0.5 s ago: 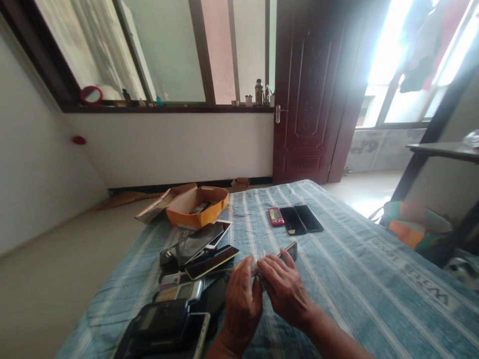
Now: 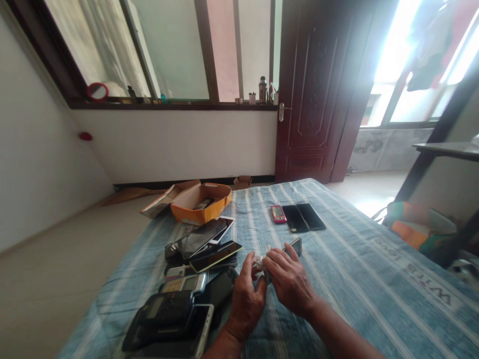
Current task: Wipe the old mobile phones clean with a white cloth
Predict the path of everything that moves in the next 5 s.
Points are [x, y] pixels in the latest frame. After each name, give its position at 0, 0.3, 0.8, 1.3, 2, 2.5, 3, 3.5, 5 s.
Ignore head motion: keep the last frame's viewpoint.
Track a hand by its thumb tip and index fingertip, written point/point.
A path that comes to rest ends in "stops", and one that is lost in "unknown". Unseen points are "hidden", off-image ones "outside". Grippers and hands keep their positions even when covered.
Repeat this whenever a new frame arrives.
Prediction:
small white cloth: [260, 262] [261, 260] [263, 261] [293, 236] [291, 247] [267, 260] [265, 261] [266, 260] [282, 256]
left hand: [260, 276]/[255, 253] [264, 276]/[257, 252] [264, 275]/[257, 250] [266, 276]/[270, 259] [266, 277]/[268, 261] [267, 268]/[274, 270] [266, 269]/[273, 275] [266, 268]/[270, 280] [266, 268]/[274, 268]
right hand: [271, 270]/[260, 263] [272, 270]/[260, 262] [275, 267]/[264, 263] [301, 248]/[288, 242] [299, 250]/[289, 252] [275, 269]/[266, 272] [276, 270]/[264, 271] [275, 271]/[263, 272] [292, 258]/[283, 260]

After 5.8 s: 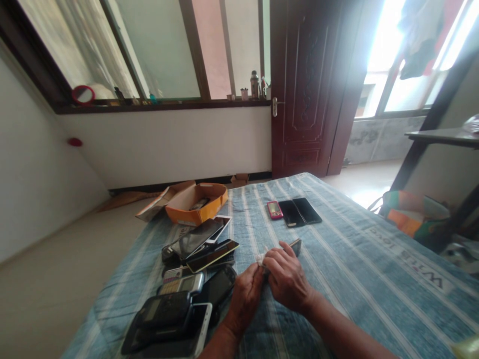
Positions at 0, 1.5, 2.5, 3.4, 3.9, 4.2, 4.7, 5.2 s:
small white cloth: [261, 260] [273, 256] [292, 242] [279, 253] [292, 242] [279, 250] [288, 246] [297, 242]
left hand: [263, 267]/[267, 279] [265, 267]/[272, 268] stops
right hand: [271, 267]/[263, 272] [283, 258]/[277, 261] [302, 242]/[296, 247] [289, 254]/[281, 256] [302, 242]/[295, 244] [289, 251]/[282, 258] [296, 247]/[289, 248] [302, 243]/[295, 237]

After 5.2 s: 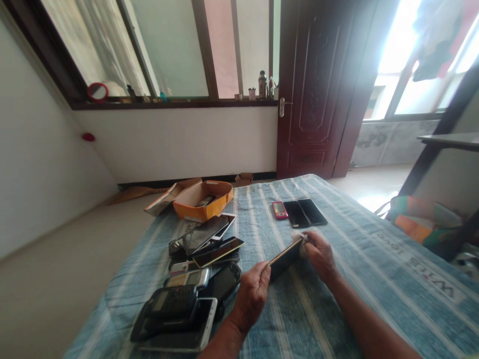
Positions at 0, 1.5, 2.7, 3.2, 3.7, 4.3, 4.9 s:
small white cloth: [302, 242] [302, 243] [293, 238] [276, 254] [287, 245] [289, 246] [272, 260]
left hand: [270, 266]/[276, 265] [271, 269]/[278, 265] [275, 272]/[282, 272] stops
right hand: [306, 243]/[300, 237] [306, 246]/[299, 246] [301, 245]/[290, 243] [287, 258]/[277, 261] [295, 250]/[284, 250] [297, 247]/[289, 250] [281, 262]/[274, 266]

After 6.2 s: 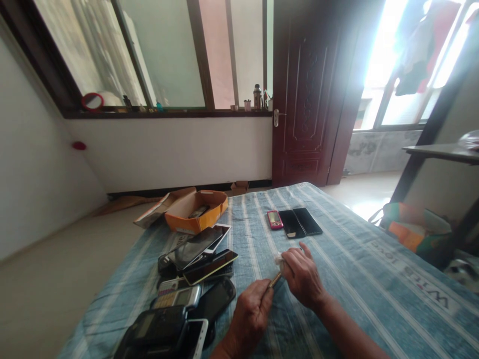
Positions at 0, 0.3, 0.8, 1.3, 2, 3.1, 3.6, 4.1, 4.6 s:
gold-edged smartphone with black screen: [278, 276] [280, 276] [280, 275] [279, 273] [278, 274] [283, 283] [283, 282] [285, 281] [287, 282]
small white cloth: [279, 260] [291, 251] [291, 251] [267, 272] [260, 281] [261, 290] [263, 287] [269, 283] [270, 284]
left hand: [272, 290]/[280, 287] [273, 292]/[279, 285] [274, 292]/[280, 283] [271, 286]/[278, 287] [269, 287]/[267, 267] [276, 300]/[273, 284] [269, 289]/[270, 279] [266, 289]/[275, 284] [266, 288]/[269, 293]
right hand: [285, 261]/[282, 266] [297, 250]/[292, 252] [296, 251]/[290, 254] [272, 276]/[268, 284] [271, 286]/[266, 294] [265, 290]/[269, 296] [268, 300]/[265, 289] [272, 286]/[270, 287] [274, 283]/[274, 289]

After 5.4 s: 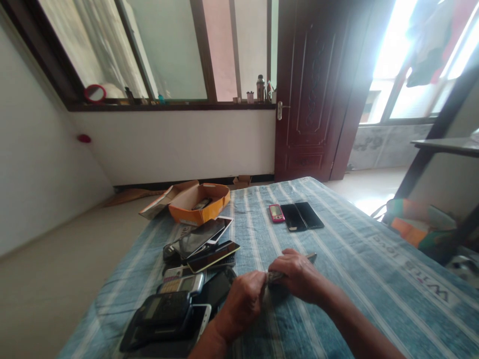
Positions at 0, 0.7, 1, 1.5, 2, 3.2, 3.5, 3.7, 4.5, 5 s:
gold-edged smartphone with black screen: [289, 274] [292, 270] [292, 270] [295, 266] [288, 275] [283, 274] [287, 271] stops
small white cloth: [272, 276] [271, 273] [270, 274] [275, 268] [264, 277] [288, 259] [272, 269] [285, 263] [273, 273] [302, 252]
left hand: [261, 284]/[266, 294] [269, 272]/[270, 284] [268, 276]/[271, 286] [266, 277]/[266, 270] [279, 281]/[274, 262] [274, 285]/[275, 266] [274, 285]/[276, 269] [274, 285]/[276, 267] [277, 286]/[279, 272] [276, 288]/[278, 275]
right hand: [275, 274]/[276, 281] [276, 273]/[278, 278] [278, 273]/[278, 278] [281, 270]/[275, 271] [269, 278]/[270, 282] [289, 260]/[291, 265] [274, 271]/[274, 274] [286, 263]/[284, 265] [281, 273]/[272, 266] [304, 253]/[299, 245]

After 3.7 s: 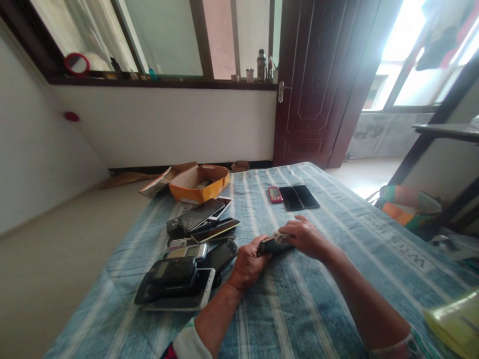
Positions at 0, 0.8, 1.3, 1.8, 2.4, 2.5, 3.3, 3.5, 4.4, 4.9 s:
small white cloth: [280, 236] [269, 244] [296, 227] [303, 228] [290, 228] [281, 232] [305, 232] [304, 232] [282, 235] [299, 228]
left hand: [269, 255]/[272, 240] [272, 256]/[274, 244] [271, 258]/[273, 247] [271, 258]/[272, 246] [270, 245]/[276, 247] [269, 244]/[278, 248] [273, 249]/[279, 255] [274, 251]/[279, 257] stops
right hand: [281, 236]/[279, 239] [277, 244]/[268, 239] [298, 227]/[294, 221] [301, 225]/[295, 223] [293, 234]/[288, 230] [287, 240]/[280, 235] [302, 227]/[297, 225] [302, 227]/[297, 225] [290, 244]/[279, 237] [303, 229]/[297, 223]

